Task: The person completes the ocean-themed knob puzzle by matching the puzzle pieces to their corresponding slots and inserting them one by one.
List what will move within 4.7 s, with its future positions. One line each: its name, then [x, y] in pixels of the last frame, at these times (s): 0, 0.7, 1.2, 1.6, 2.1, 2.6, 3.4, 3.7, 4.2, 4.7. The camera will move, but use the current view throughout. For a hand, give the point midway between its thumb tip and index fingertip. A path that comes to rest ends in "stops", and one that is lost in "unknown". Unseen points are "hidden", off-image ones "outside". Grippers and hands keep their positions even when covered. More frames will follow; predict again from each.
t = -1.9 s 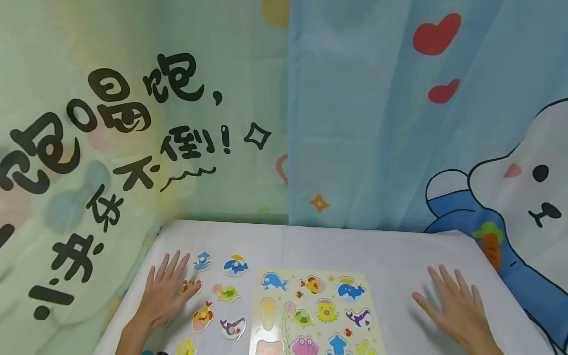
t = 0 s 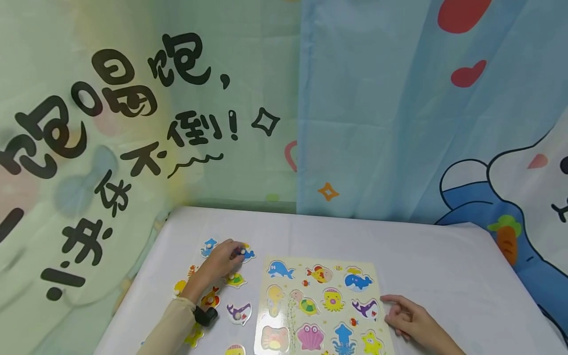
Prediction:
blue whale puzzle piece: [246, 253] [248, 251] [266, 250] [287, 259] [327, 268] [356, 278] [363, 279] stops
left hand: [259, 249] [260, 248] [275, 249] [296, 256] [334, 266] [361, 274] [370, 277] stops

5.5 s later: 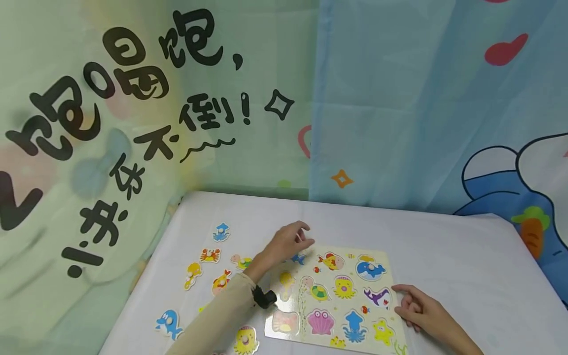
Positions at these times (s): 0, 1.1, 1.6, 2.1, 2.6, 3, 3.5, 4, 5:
blue squid puzzle piece: [221, 232] [222, 231] [223, 232] [223, 232] [246, 236] [305, 286] [354, 326] stops
left hand: [322, 233] [237, 228] [237, 229] [237, 229] [256, 236] [313, 280] [357, 318] [366, 324] [360, 321]

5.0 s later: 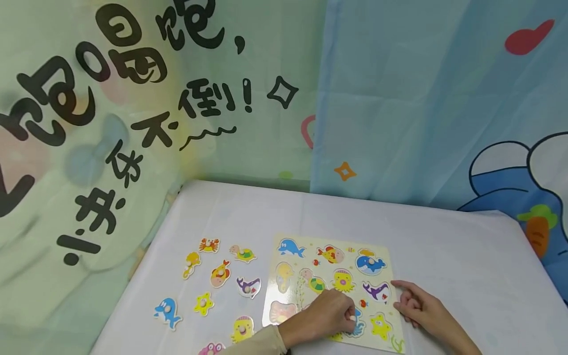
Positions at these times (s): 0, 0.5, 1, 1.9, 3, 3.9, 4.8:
green turtle puzzle piece: [243, 253] [243, 253] [243, 253] [243, 253] [247, 253] [301, 268] [316, 285]
left hand: [359, 316] [366, 315] [327, 285] [262, 245] [258, 249] [307, 264] [323, 281]

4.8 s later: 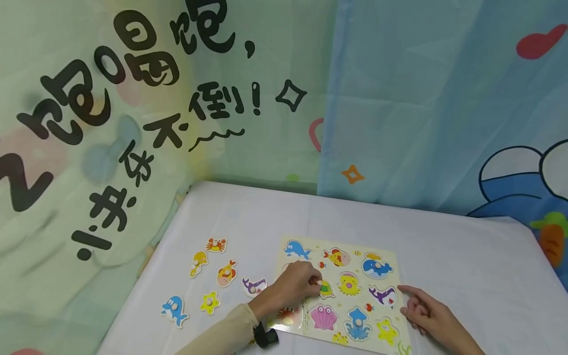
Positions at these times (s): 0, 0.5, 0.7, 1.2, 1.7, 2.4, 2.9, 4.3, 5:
red and yellow fish puzzle piece: [227, 273] [227, 273] [227, 273] [227, 273] [227, 273] [227, 273] [227, 272] [282, 262] [336, 258]
left hand: [329, 283] [330, 282] [331, 282] [332, 280] [299, 264] [241, 270] [242, 272] [291, 259] [340, 255]

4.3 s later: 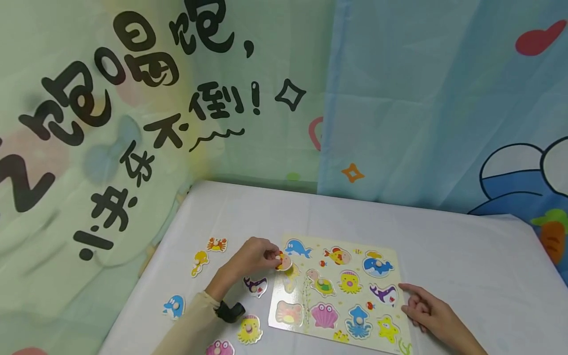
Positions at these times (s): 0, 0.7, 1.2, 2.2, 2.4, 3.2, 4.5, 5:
red and yellow fish puzzle piece: [282, 260] [337, 257] stops
left hand: [292, 258] [341, 254] [348, 254] [348, 252] [349, 253] [352, 247] [254, 224] [231, 243]

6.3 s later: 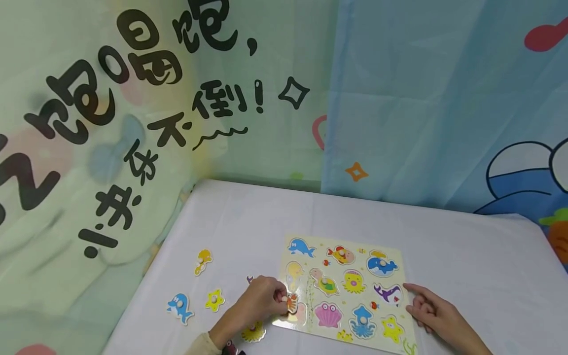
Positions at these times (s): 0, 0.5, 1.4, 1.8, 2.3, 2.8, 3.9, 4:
red crab puzzle piece: [289, 303] [296, 313] [297, 313] [297, 313] [293, 312] stops
left hand: [295, 299] [304, 307] [302, 310] [303, 307] [296, 285] [233, 248] [215, 258] [216, 258]

